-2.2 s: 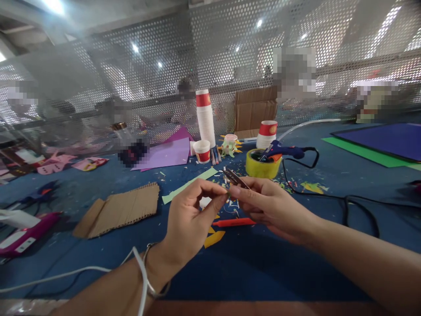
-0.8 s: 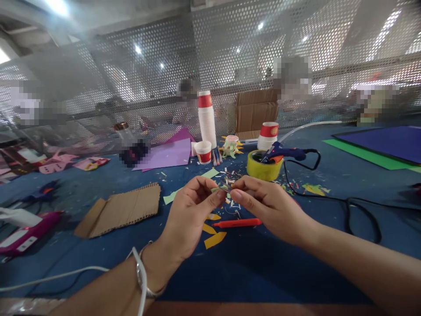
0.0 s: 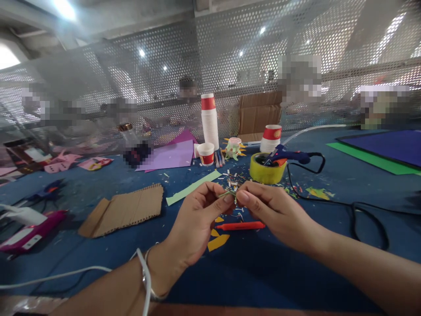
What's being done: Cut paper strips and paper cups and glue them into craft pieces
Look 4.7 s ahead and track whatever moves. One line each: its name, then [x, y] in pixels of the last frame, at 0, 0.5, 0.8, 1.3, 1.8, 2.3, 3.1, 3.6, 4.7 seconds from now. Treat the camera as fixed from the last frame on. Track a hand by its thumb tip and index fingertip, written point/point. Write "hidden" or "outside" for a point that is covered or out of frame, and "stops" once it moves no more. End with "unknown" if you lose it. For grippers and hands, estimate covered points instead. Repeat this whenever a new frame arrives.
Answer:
small light green paper piece: [229, 192] [230, 193] [230, 193] [225, 191] [225, 193] [225, 194] [228, 194] [218, 186] [234, 199]
dark thread snips: [235, 188] [235, 187] [236, 188] [236, 187] [234, 189] [234, 190] [250, 187] [243, 203] [244, 247]
left hand: [236, 195]/[224, 197] [236, 195]/[225, 199] [237, 196]/[226, 199] [234, 193]/[222, 194] [236, 196]/[225, 197] [233, 196]/[225, 199] [237, 197]/[230, 193] [218, 183]/[212, 183] [235, 207]/[228, 204]
right hand: [236, 192]/[245, 212] [235, 189]/[252, 211] [234, 190]/[253, 211] [236, 185]/[247, 207] [233, 190]/[251, 211] [232, 191]/[251, 212] [234, 193]/[242, 204] [231, 204]/[237, 210] [239, 213]/[235, 220]

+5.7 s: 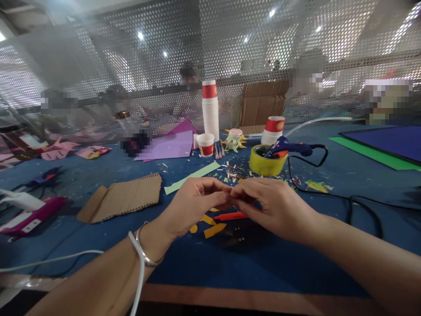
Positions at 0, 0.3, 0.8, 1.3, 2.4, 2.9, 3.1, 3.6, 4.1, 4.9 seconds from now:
small light green paper piece: hidden hidden [229, 187] [230, 188] [231, 188] [233, 187] [232, 187] [234, 189] [232, 192] [237, 197]
left hand: [234, 196]/[236, 195] [234, 196]/[238, 193] [230, 187]/[229, 181] [232, 186]/[229, 182] [233, 188]/[230, 185] [234, 194]/[231, 191] [232, 195]/[228, 191] [234, 193]/[236, 196] [234, 196]/[235, 204] [240, 202]/[238, 211]
right hand: [235, 200]/[234, 203] [237, 199]/[235, 201] [233, 191]/[234, 195] [234, 192]/[238, 199] [241, 191]/[237, 194] [236, 192]/[240, 194] [237, 192]/[236, 191] [238, 193]/[240, 195] [238, 196]/[241, 202] [236, 202]/[245, 204]

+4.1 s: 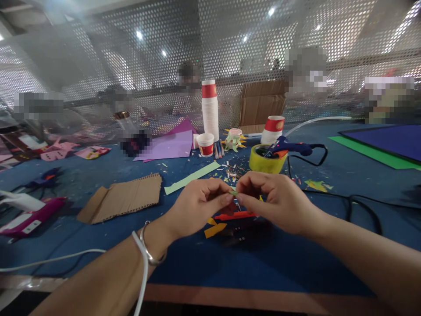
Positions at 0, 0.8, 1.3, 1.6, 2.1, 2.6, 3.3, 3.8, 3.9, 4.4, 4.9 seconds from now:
small light green paper piece: [233, 192] [238, 197] [233, 184] [231, 179] [230, 181] [230, 182] [229, 184] [227, 182] [226, 181] [227, 183] [229, 183]
left hand: [235, 197]/[236, 205] [241, 202]/[239, 211] [235, 179]/[233, 192] [232, 180]/[230, 185] [234, 184]/[231, 179] [237, 188]/[229, 182] [231, 181]/[227, 189] [230, 179]/[225, 187] [230, 179]/[224, 186] [234, 186]/[230, 182] [229, 184]/[230, 187]
right hand: [238, 196]/[242, 202] [237, 202]/[246, 204] [233, 187]/[237, 188] [232, 179]/[233, 181] [232, 178]/[232, 180] [231, 178]/[231, 180] [234, 184]/[231, 184] [233, 180]/[230, 183] [233, 180]/[230, 182] [234, 185]/[229, 183] [234, 183]/[229, 183]

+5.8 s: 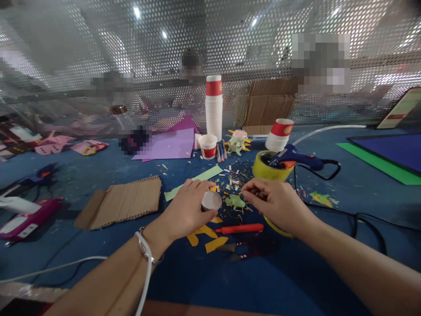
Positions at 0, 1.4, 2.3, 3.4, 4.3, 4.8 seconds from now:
white paper cup base with yellow petals: [211, 201] [216, 181] [212, 178] [217, 178] [217, 182] [218, 183]
blue hot glue gun: [295, 158] [295, 158] [311, 132] [312, 154] [281, 165] [282, 167]
left hand: [215, 212]/[219, 192] [219, 183]/[215, 179] [215, 178]/[211, 176] [214, 176]/[216, 172] [215, 176]/[220, 177] [215, 177]/[221, 178]
right hand: [244, 193]/[244, 198] [304, 142]/[304, 140] [326, 132]/[328, 136] [291, 162]/[305, 176] [275, 188]/[290, 198] [278, 188]/[288, 197]

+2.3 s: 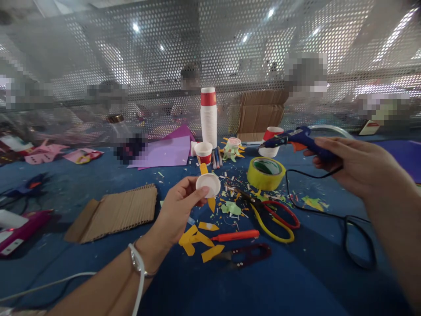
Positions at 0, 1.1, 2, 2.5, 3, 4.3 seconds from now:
blue hot glue gun: [299, 140] [298, 161] [272, 172] [273, 173] [274, 174] hidden
left hand: [211, 186]/[207, 184] [210, 183]/[212, 180] [211, 184]/[215, 185] [211, 185]/[217, 186] [212, 185]/[216, 186] [208, 182]/[210, 177]
right hand: [312, 141]/[314, 144] [281, 170]/[295, 183] [268, 195]/[283, 204] stops

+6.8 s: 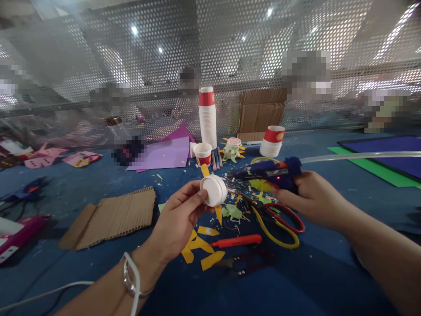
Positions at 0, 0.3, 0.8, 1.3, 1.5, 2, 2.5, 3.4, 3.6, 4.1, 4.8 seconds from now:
white paper cup base with yellow petals: [213, 190] [210, 188] [210, 188] [211, 189] [211, 189] [212, 190] [212, 190] [220, 198] [221, 199] [222, 201] [220, 198]
blue hot glue gun: [276, 171] [292, 158] [296, 156] [286, 164] stops
left hand: [209, 189]/[210, 186] [207, 190]/[206, 187] [206, 190]/[205, 187] [206, 189]/[205, 188] [206, 189]/[205, 188] [206, 190]/[205, 189] [206, 190]/[205, 190] [217, 198]/[217, 198] [219, 199]/[218, 201] [219, 201]/[217, 204] [213, 198]/[213, 199]
right hand: [275, 188]/[293, 199] [284, 172]/[303, 184] [289, 163]/[303, 174] [283, 164]/[287, 160] [245, 204]/[245, 205] [237, 213]/[239, 219] [240, 215]/[240, 221] [254, 215]/[242, 209] [255, 217]/[241, 213] [252, 219]/[238, 214] [248, 213]/[240, 205]

